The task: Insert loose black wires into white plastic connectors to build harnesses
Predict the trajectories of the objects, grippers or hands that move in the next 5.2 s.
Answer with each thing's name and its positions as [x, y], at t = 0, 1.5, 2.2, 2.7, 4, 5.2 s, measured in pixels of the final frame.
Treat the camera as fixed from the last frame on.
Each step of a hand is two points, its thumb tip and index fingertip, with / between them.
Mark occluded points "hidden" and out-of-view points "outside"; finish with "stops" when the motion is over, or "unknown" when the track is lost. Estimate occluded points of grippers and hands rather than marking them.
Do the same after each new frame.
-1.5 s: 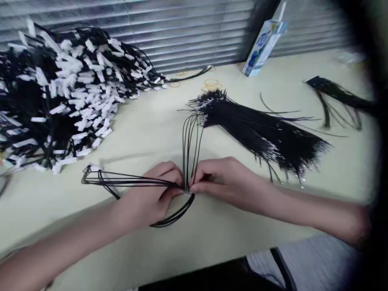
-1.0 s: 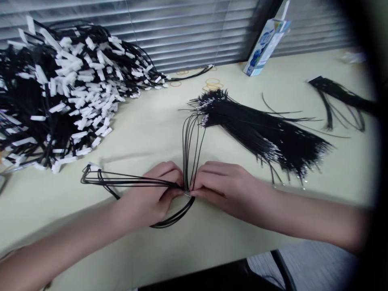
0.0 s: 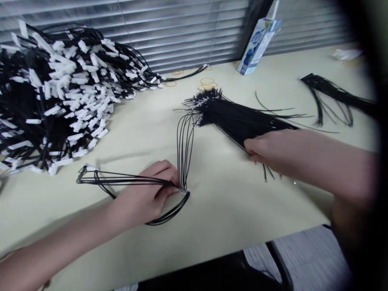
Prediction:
black wire harness with white connectors: [155, 181] [155, 182] [154, 182] [154, 182] [148, 177] [148, 180]
left hand: [173, 183]/[178, 191] [173, 185]/[176, 192] [173, 185]/[177, 192] [173, 185]/[176, 191] [167, 177]/[170, 183] [168, 182]/[172, 187]
right hand: [262, 158]/[263, 161] [191, 187]/[194, 191] [191, 185]/[191, 190] [191, 187]/[191, 191] [256, 147]/[260, 155] [177, 182]/[178, 186]

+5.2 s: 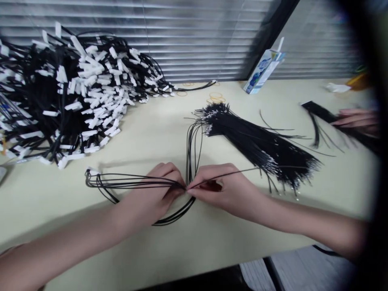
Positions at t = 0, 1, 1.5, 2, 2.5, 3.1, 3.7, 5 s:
thin black wire: [249, 169] [259, 205] [220, 243] [227, 234] [245, 227] [259, 213] [259, 227] [238, 239]
right hand: [190, 188]/[190, 191] [190, 190]/[193, 195] [188, 193]/[196, 200] [190, 190]/[187, 191] [189, 187]/[191, 191] [191, 185]/[189, 188] [194, 188]/[189, 189] [193, 187]/[187, 190]

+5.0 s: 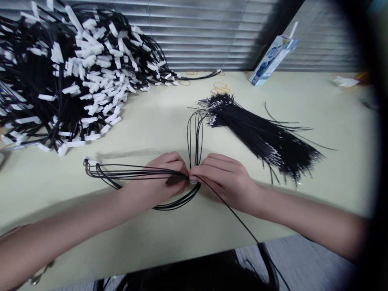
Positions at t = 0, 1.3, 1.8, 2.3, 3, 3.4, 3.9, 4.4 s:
thin black wire: [242, 224] [215, 127] [229, 140] [227, 134] [226, 138] hidden hidden hidden
thin black wire: hidden hidden hidden [253, 129] [222, 127] [220, 127] [224, 126] [226, 127]
right hand: [197, 175]/[191, 178] [249, 138]/[263, 142] [267, 146]/[277, 152] [259, 135]/[251, 131] [201, 188]/[198, 184] [193, 175]/[194, 179] [195, 176]/[197, 181] [194, 176]/[201, 181]

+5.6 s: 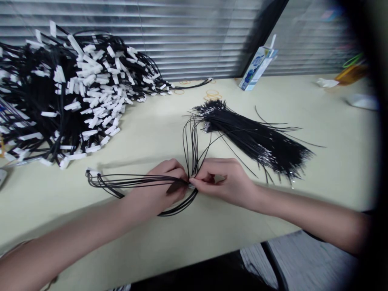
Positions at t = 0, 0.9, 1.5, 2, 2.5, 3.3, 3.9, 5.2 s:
black wire harness with white connectors: [161, 179] [161, 179] [161, 180] [161, 181] [160, 180] [123, 156] [148, 176] [155, 188]
thin black wire: [219, 136] [220, 137] [211, 131] [201, 125] [204, 120] [182, 122] hidden hidden
pair of thin black wires: hidden hidden hidden hidden [216, 155] [216, 155] hidden [207, 119]
left hand: [185, 185]/[186, 188] [186, 186]/[185, 189] [185, 186]/[187, 189] [184, 185]/[191, 188] [183, 186]/[188, 190] [161, 147]/[159, 149] [178, 170]/[175, 175] [175, 184]/[178, 185]
right hand: [195, 181]/[203, 188] [194, 182]/[203, 188] [192, 170]/[198, 172] [178, 109]/[188, 116] [191, 103]/[199, 103] [247, 115]/[244, 110] unknown

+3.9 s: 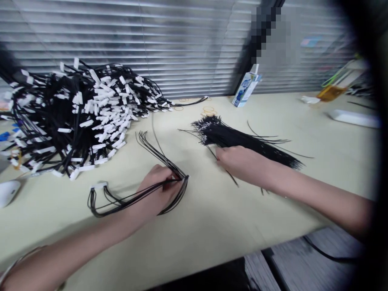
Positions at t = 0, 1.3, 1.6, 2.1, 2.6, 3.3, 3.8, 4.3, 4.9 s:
black wire harness with white connectors: [153, 186] [159, 198] stops
pair of thin black wires: hidden [202, 137] [227, 135] [229, 143] [229, 150] [245, 194] [247, 207] [246, 219] [248, 214]
left hand: [180, 181]/[177, 185] [177, 194]/[179, 195] [178, 193]/[178, 195] stops

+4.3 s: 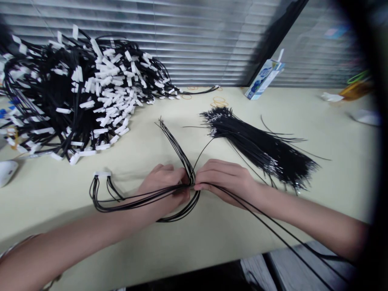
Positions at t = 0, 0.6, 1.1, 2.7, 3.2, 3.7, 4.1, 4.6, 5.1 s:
pair of thin black wires: [273, 225] [274, 219] [276, 207] [225, 134] [182, 138] [202, 124] [201, 127] [202, 126] [199, 129]
thin black wire: hidden hidden hidden hidden [256, 162] [251, 161] [255, 179] [229, 131] [224, 134]
right hand: [199, 187]/[196, 187] [195, 180]/[194, 183] [196, 180]/[197, 183] [216, 134]/[218, 140] [195, 110]/[184, 99] [249, 165]/[259, 170] [255, 188]/[263, 193] [202, 176]/[204, 178] [202, 175]/[204, 177]

